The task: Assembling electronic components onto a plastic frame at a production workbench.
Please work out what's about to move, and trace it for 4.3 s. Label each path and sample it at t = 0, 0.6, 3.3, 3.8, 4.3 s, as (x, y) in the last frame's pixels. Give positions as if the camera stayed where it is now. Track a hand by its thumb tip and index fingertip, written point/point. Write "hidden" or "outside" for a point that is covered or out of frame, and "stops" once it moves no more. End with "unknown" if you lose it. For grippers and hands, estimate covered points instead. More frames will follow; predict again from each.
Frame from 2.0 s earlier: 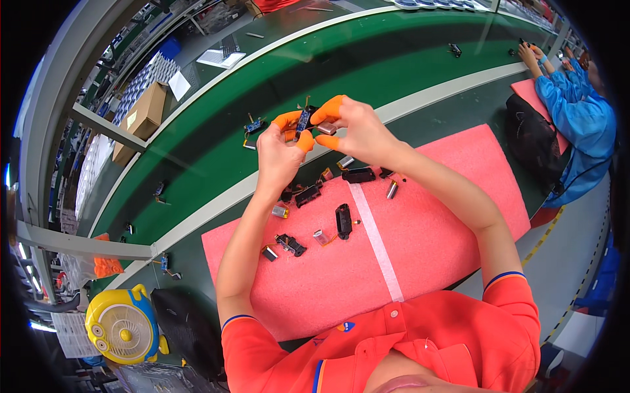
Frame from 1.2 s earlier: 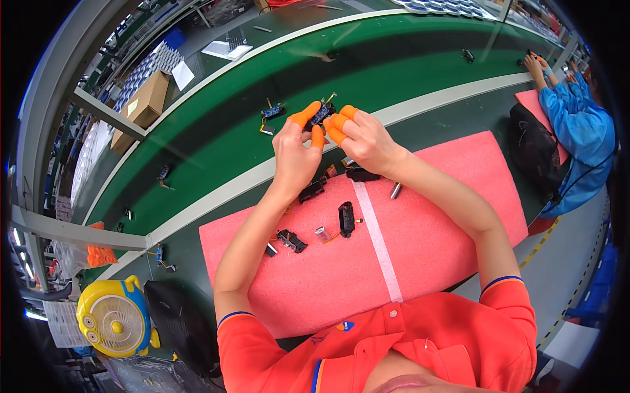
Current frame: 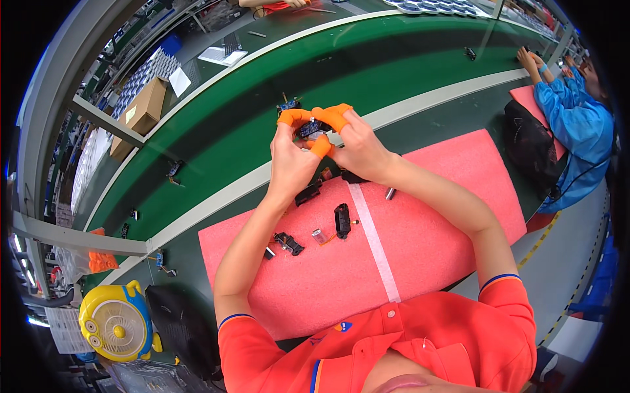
black plastic frame with circuit board and battery: (310, 128) (347, 114) (438, 40) stops
black plastic frame with circuit board and battery: (173, 170) (173, 170) (173, 170) (173, 170) (210, 130)
left hand: (322, 136)/(310, 117) (332, 133)/(326, 91) unknown
right hand: (329, 140)/(317, 113) (343, 123)/(342, 105) unknown

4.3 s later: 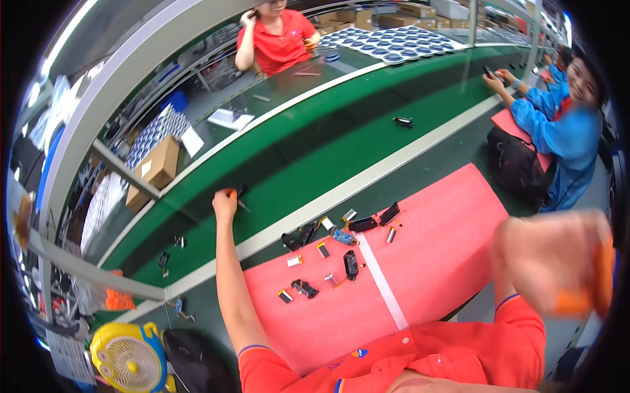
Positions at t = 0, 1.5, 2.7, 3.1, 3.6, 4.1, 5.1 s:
black plastic frame with circuit board and battery: (239, 193) (311, 167) (316, 170) (309, 176) (310, 178) (312, 179) (301, 182)
left hand: (238, 189)/(233, 187) (307, 174)/(308, 164) (312, 178)/(313, 168) (311, 187)/(306, 174) (311, 186)/(309, 173) (318, 189)/(314, 174) (298, 191)/(295, 169)
right hand: (579, 288)/(596, 279) (320, 174)/(318, 168) (326, 180)/(322, 174) (325, 185)/(322, 178) (332, 194)/(320, 183) (327, 185)/(317, 166) (314, 182)/(310, 170)

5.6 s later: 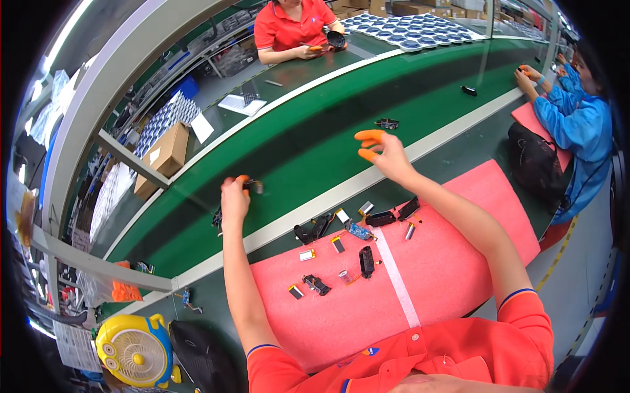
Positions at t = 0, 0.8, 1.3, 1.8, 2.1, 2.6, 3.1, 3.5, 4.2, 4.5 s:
black plastic frame with circuit board and battery: (250, 184) (343, 154) (353, 151) (356, 151) (358, 148) (352, 155) (352, 160) (341, 165) (347, 169) (350, 170)
left hand: (245, 192)/(247, 176) (343, 169)/(334, 144) (341, 169)/(337, 144) (340, 169)/(336, 148) (341, 168)/(337, 147) (333, 168)/(336, 154) (333, 170)/(337, 156) (336, 177)/(333, 162) (342, 182)/(339, 162) (350, 182)/(346, 161)
right hand: (360, 152)/(358, 136) (350, 176)/(345, 162) (353, 171)/(350, 160) (352, 170)/(349, 168) (356, 167)/(352, 160) (354, 171)/(350, 164) (359, 175)/(353, 171) (348, 179)/(343, 168) (363, 183)/(348, 175) (357, 176)/(348, 162)

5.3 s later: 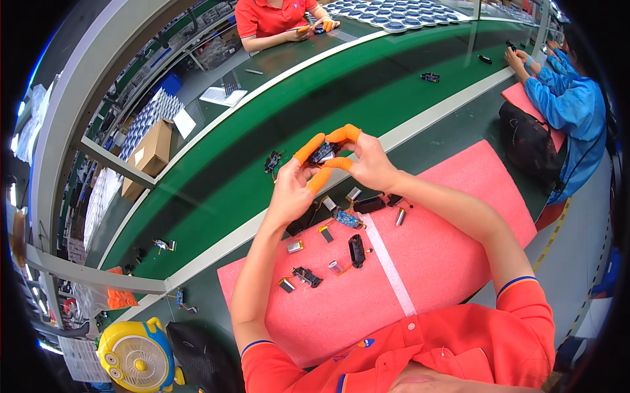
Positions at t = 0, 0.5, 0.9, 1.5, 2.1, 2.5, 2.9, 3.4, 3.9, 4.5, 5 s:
black plastic frame with circuit board and battery: (323, 153) (353, 124) (450, 75) stops
black plastic frame with circuit board and battery: (272, 162) (272, 162) (322, 142) (340, 132) (343, 137) (395, 117) (377, 132) (297, 175) (332, 155) (341, 154) (337, 152)
left hand: (325, 169)/(318, 136) (280, 156)/(272, 135) (316, 157)/(309, 139) (324, 151)/(316, 132) (316, 147)/(319, 136) (342, 152)/(340, 136) (337, 158)/(333, 139) (307, 174)/(299, 154) (328, 167)/(325, 146) (338, 165)/(327, 141) (333, 167)/(325, 132)
right hand: (333, 163)/(329, 144) (349, 130)/(350, 110) (332, 156)/(331, 133) (340, 151)/(337, 147) (341, 157)/(336, 149) (358, 150)/(357, 142) (358, 158)/(351, 147) (333, 178)/(324, 167) (346, 177)/(342, 170) (343, 170)/(333, 149) (340, 165)/(335, 149)

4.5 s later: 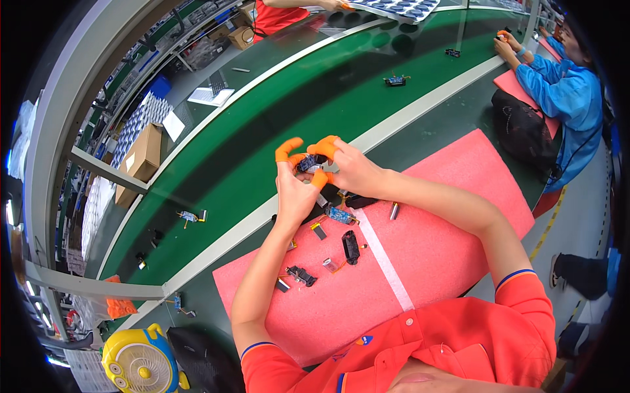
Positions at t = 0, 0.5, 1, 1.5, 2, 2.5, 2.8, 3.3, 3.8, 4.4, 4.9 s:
black plastic frame with circuit board and battery: (311, 162) (307, 160) (280, 161) (390, 98) stops
black plastic frame with circuit board and battery: (188, 216) (188, 216) (188, 216) (205, 184) (305, 143) (308, 148) (310, 149) (301, 149) (299, 157) (302, 159) (311, 158)
left hand: (320, 167)/(308, 142) (315, 170)/(303, 134) (253, 180)/(244, 154) (210, 190)/(202, 185) (306, 155)/(299, 135) (305, 158)/(302, 139) (300, 155)/(300, 140) (295, 159)/(296, 143) (302, 166)/(295, 148) (305, 169)/(302, 149) (317, 171)/(309, 144)
right hand: (326, 172)/(314, 151) (322, 168)/(315, 152) (305, 155)/(302, 137) (307, 157)/(301, 135) (319, 166)/(314, 158) (325, 153)/(320, 146) (328, 160)/(320, 155) (322, 159)/(316, 152) (320, 169)/(315, 158) (327, 181)/(330, 176) (333, 178)/(332, 174)

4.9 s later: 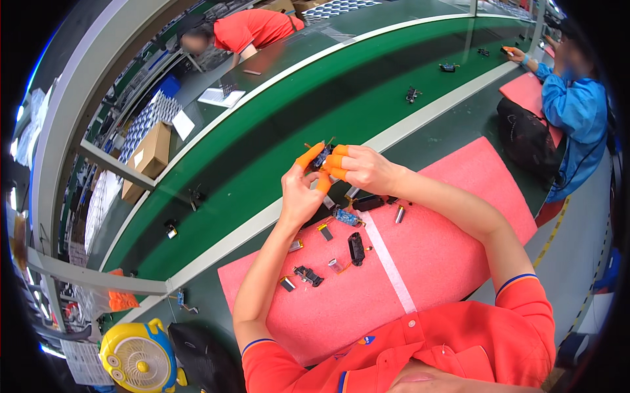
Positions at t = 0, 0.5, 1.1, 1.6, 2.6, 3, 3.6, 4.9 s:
black plastic frame with circuit board and battery: (322, 157) (439, 138) (401, 133) (328, 135) (378, 102) stops
black plastic frame with circuit board and battery: (196, 197) (196, 197) (196, 197) (228, 185) (320, 154) (319, 150) (312, 148) (312, 158)
left hand: (326, 170)/(320, 145) (399, 150)/(390, 133) (369, 156)/(362, 119) (212, 182)/(195, 170) (317, 166)/(314, 146) (315, 162)/(312, 142) (314, 157)/(309, 140) (305, 171)/(304, 157)
right hand: (341, 177)/(340, 173) (406, 156)/(405, 133) (380, 147)/(378, 130) (326, 141)/(324, 123) (319, 165)/(311, 149) (326, 164)/(323, 163) (333, 156)/(329, 147) (320, 176)/(316, 165)

